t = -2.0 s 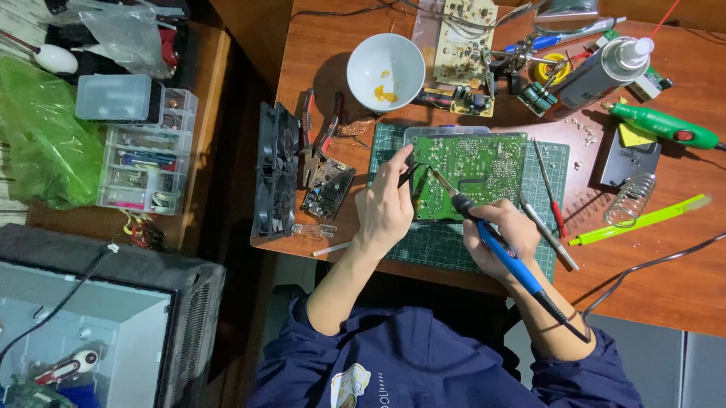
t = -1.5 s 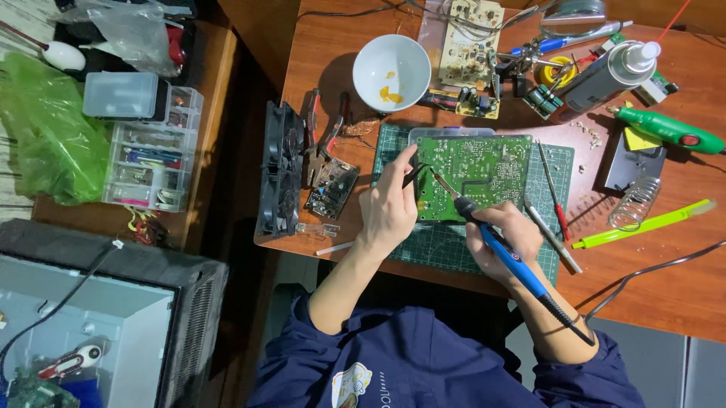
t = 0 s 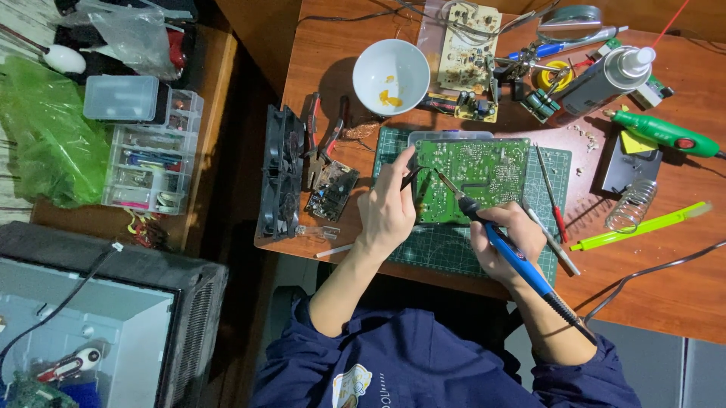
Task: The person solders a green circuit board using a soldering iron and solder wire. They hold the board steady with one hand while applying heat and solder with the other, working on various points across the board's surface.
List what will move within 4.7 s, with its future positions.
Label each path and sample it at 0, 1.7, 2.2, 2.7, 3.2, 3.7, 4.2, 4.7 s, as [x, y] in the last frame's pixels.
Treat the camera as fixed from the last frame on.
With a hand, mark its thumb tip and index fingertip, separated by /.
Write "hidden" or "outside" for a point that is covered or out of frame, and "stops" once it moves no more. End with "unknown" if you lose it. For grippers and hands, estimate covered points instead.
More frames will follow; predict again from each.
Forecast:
blue soldering iron: [506, 250] [503, 253] [503, 253] [505, 252] [524, 253] [577, 260] [559, 259] [550, 257]
black curved tweezers: [407, 178] [406, 178] [408, 177] [409, 178] [408, 184] [389, 227] [433, 244] [466, 246]
left hand: [404, 176]/[411, 150] [406, 175]/[411, 147] [406, 176]/[412, 148] [405, 176]/[411, 149] [422, 185]/[408, 177] [392, 236]/[397, 219] [435, 253]/[438, 245] [480, 254]/[472, 251]
right hand: [476, 220]/[477, 213] [472, 224]/[471, 215] [474, 223]/[474, 214] [473, 222]/[473, 213] [500, 226]/[502, 220] [547, 235]/[549, 229] [515, 234]/[513, 224] [521, 227]/[517, 222]

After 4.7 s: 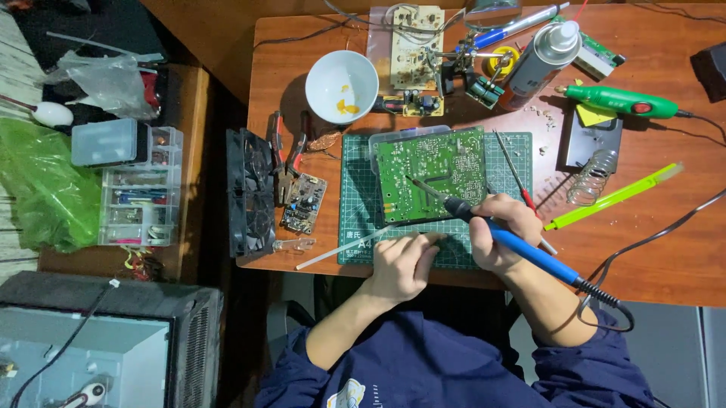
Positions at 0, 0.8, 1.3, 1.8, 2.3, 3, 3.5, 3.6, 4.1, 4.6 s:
blue soldering iron: [510, 240] [522, 247] [528, 248] [523, 248] [524, 249] [534, 244] [530, 243] stops
left hand: [444, 246]/[439, 244] [420, 245]/[428, 239] [420, 243]/[424, 239] stops
right hand: [479, 215]/[476, 210] [489, 224]/[490, 222] [496, 225]/[495, 222] [491, 225]/[491, 222] [492, 225]/[492, 222] [505, 218]/[506, 215] [498, 218]/[499, 217] stops

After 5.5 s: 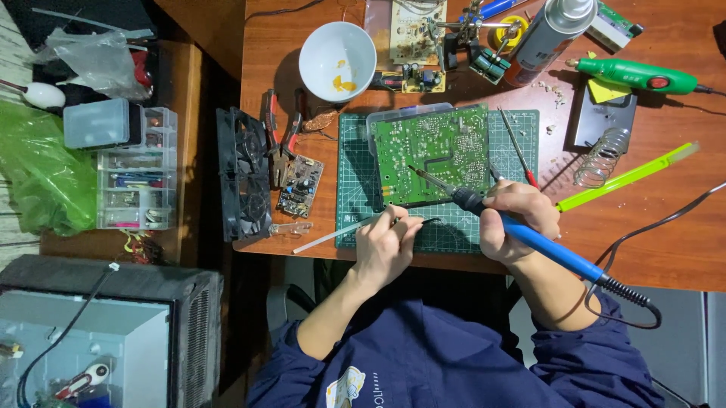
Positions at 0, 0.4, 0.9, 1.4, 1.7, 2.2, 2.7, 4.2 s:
blue soldering iron: [521, 232] [524, 231] [531, 215] [501, 198] [499, 195] [505, 189] [493, 195] [485, 197]
black curved tweezers: [420, 223] [419, 220] [372, 161] [376, 140] stops
left hand: [418, 224]/[419, 224] [417, 222]/[413, 226] [369, 157]/[373, 159] [370, 139]/[374, 145] stops
right hand: [488, 204]/[487, 203] [491, 204]/[494, 199] [501, 195]/[502, 184] [468, 169]/[464, 163] [465, 168]/[463, 159] [479, 162]/[476, 153] [464, 167]/[462, 165] [454, 166]/[452, 165]

